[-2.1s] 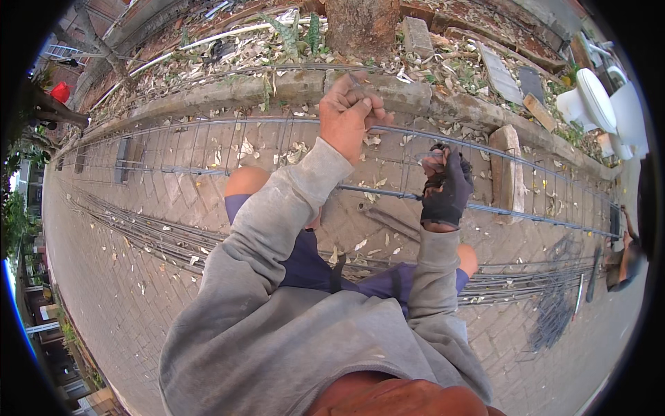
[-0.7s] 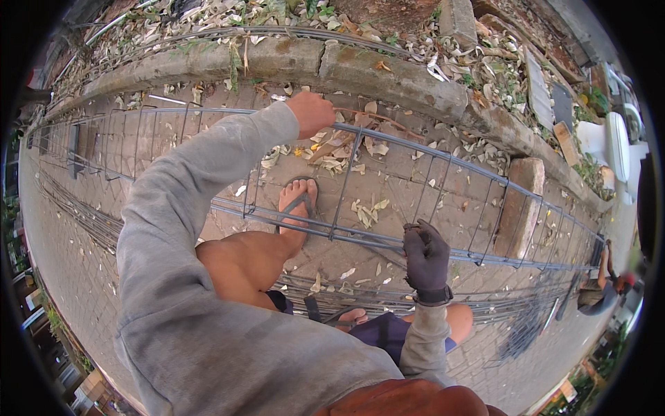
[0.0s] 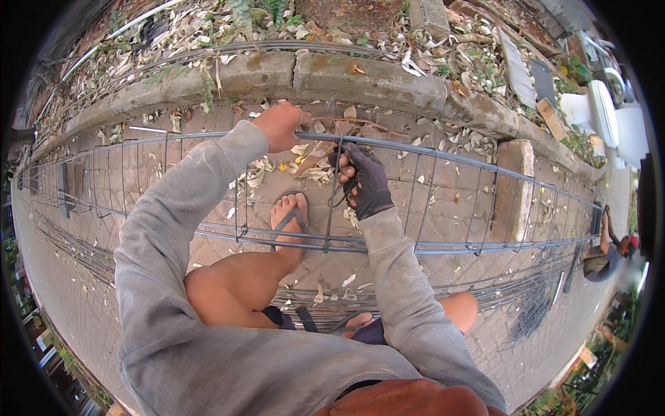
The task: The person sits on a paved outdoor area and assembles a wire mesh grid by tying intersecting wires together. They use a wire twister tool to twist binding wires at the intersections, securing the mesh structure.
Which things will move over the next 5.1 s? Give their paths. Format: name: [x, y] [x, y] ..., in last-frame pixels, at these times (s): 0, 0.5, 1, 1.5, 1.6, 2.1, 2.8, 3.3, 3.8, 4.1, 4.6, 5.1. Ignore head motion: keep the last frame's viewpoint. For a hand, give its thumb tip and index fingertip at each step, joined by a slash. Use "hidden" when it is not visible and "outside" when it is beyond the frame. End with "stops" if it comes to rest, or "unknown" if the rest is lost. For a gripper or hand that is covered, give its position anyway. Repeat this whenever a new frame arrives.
thin binding wire piece: [337, 135] [343, 131] [346, 134] [359, 138] [360, 139] [344, 153] [346, 130] [341, 134] [343, 136] [349, 126] [343, 133] [339, 132]
left hand: [296, 139]/[305, 130] [343, 123]/[343, 125] [355, 133]/[352, 129] [366, 136]/[352, 134] [369, 135]/[354, 131] [340, 166]/[344, 161] [333, 127]/[344, 120] [341, 145]/[339, 130] [344, 143]/[330, 99] [345, 141]/[331, 99] [341, 136]/[339, 106] [334, 136]/[331, 125]
right hand: [353, 145]/[348, 151] [344, 139]/[343, 150] [345, 139]/[345, 144] [360, 143]/[360, 146] [363, 139]/[361, 144] [359, 133]/[354, 139] [352, 148]/[361, 149] [343, 137]/[353, 140] [354, 145]/[356, 141] [361, 105]/[359, 101] [393, 133]/[420, 116] [391, 271]/[398, 250]

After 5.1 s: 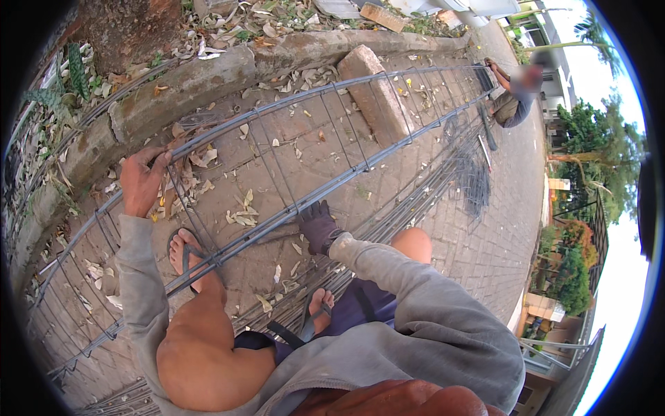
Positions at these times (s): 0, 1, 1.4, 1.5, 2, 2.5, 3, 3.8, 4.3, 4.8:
long-handled steel pincers: [286, 233] [295, 246] [252, 225] [213, 167] [174, 127] [178, 126] [209, 133] [221, 131] [217, 154] [232, 173]
thin binding wire piece: [169, 154] [167, 168] [182, 163] [185, 163] [195, 167] [200, 169] [174, 169] hidden hidden hidden
left hand: [167, 160]/[161, 153] [177, 184]/[174, 164] [188, 180]/[186, 159] [190, 182]/[188, 157] [195, 184]/[193, 164] [197, 181]/[196, 166] [196, 197]/[161, 182] [222, 120]/[246, 113] [212, 132]/[225, 132] [220, 146]/[233, 146]
right hand: [309, 240]/[301, 218] [339, 263]/[335, 256] [366, 229]/[314, 204] [340, 172]/[279, 152] [242, 83]/[221, 97] [234, 88]/[207, 92] [260, 114]/[276, 111] [254, 115]/[287, 113] [282, 162]/[300, 152] [256, 207]/[281, 196]

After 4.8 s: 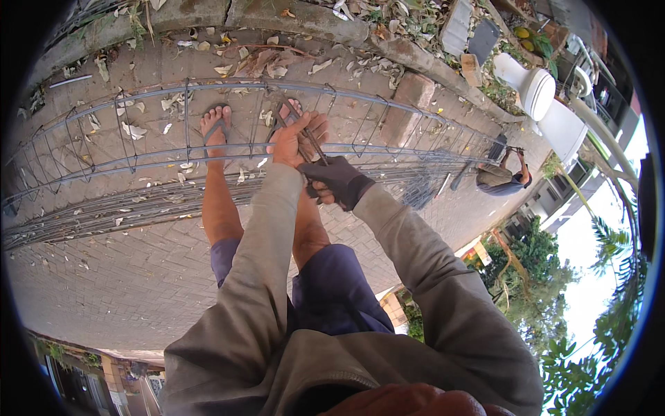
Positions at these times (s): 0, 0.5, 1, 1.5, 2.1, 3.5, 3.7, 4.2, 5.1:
long-handled steel pincers: [303, 133] [291, 128] [273, 124] [249, 125] [306, 225] [376, 157] stops
thin binding wire piece: hidden hidden hidden hidden [365, 221] [440, 262] [449, 269] [451, 255] [464, 199]
left hand: [306, 109]/[311, 110] [304, 115]/[304, 117] [298, 122]/[299, 126] [285, 130]/[256, 122] [370, 223]/[374, 219] [443, 264]/[439, 266] [449, 271]/[445, 273] [448, 257]/[445, 253] [459, 183]/[455, 172]
right hand: [308, 169]/[319, 165] [297, 176]/[308, 176] [283, 176]/[285, 180] [289, 180]/[282, 191] [347, 289]/[340, 275] [436, 261]/[438, 257] [447, 270]/[450, 262] [454, 253]/[452, 253] [464, 201]/[460, 203]

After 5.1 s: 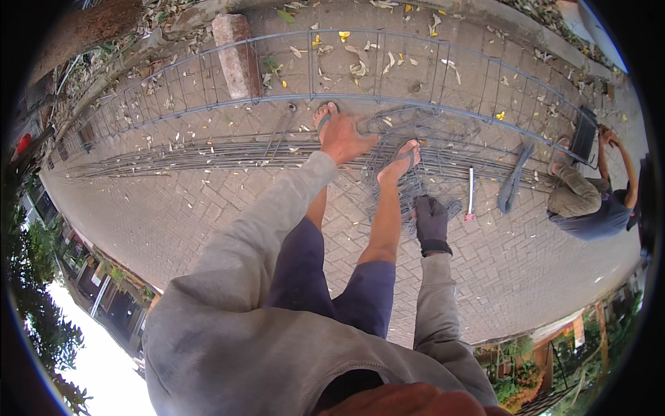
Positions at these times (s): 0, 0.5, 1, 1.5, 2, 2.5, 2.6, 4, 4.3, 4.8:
thin binding wire piece: [422, 193] [414, 140] [374, 105] [371, 108] [374, 112] [368, 99] [369, 98] [369, 107] stops
left hand: [375, 143]/[365, 122] [369, 110]/[357, 102] [367, 100]/[365, 95] [366, 114]/[369, 108] [362, 119]/[363, 115] [382, 102]/[372, 88] [381, 101]/[370, 86] [375, 100]/[362, 99] [380, 99]/[369, 99] [369, 111]/[373, 99]
right hand: [420, 197]/[415, 203] [414, 143]/[410, 146] [379, 111]/[378, 114] [373, 112]/[368, 119] [369, 116]/[363, 122] [366, 117]/[360, 120] [365, 118]/[360, 121] [368, 121]/[370, 121] [365, 130]/[367, 125] [363, 135]/[368, 126]

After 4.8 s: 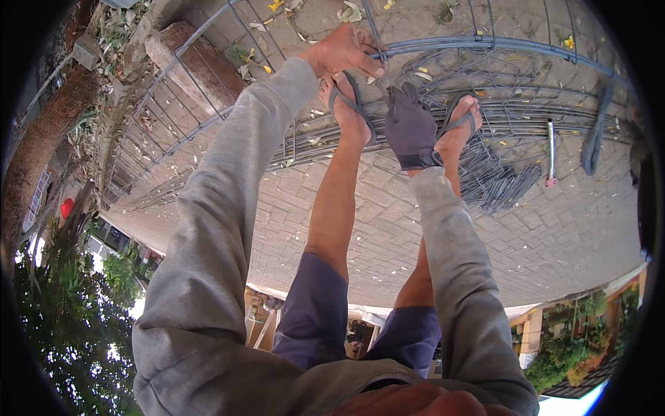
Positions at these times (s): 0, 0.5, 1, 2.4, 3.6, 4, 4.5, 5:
long-handled steel pincers: [290, 137] hidden hidden [370, 144] [447, 70] [445, 58] [442, 58] [448, 54]
thin binding wire piece: [386, 71] [391, 61] [388, 77] [386, 53] stops
left hand: [383, 70]/[385, 50] [400, 54]/[381, 63] [390, 46]/[384, 59] [367, 157]/[357, 150] [387, 59]/[373, 56] [390, 57]/[374, 56] [389, 57]/[374, 54] [388, 59]/[380, 50]
right hand: [389, 107]/[393, 91] [397, 73]/[396, 78] [401, 95]/[392, 117] [344, 204]/[358, 163] [495, 110]/[490, 71] [508, 101]/[494, 56] [509, 106]/[491, 62] [509, 105]/[498, 61]

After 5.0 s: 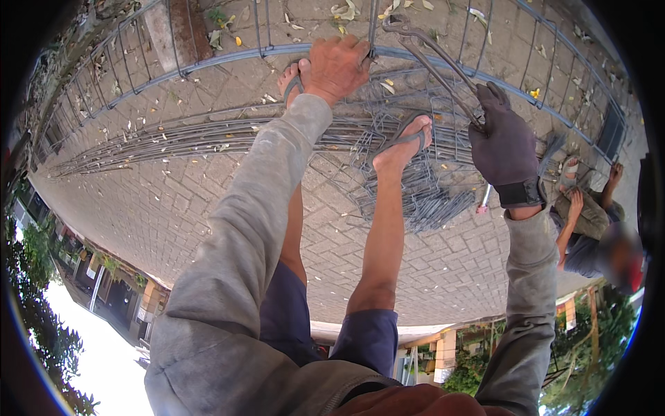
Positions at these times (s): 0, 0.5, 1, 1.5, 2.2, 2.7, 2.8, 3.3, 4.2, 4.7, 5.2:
long-handled steel pincers: [436, 68] [449, 100] [428, 75] [433, 48] [433, 62] [433, 56] [432, 53] [428, 68] [423, 120] [402, 100] [397, 101]
right hand: [477, 125]/[478, 86] [457, 161]/[455, 143] [465, 136]/[460, 95] [504, 93]/[469, 52] [492, 108]/[463, 67] [493, 108]/[464, 67] [491, 105]/[462, 64] [502, 108]/[465, 70] [439, 170]/[436, 139] [429, 159]/[423, 122] [426, 158]/[428, 121]

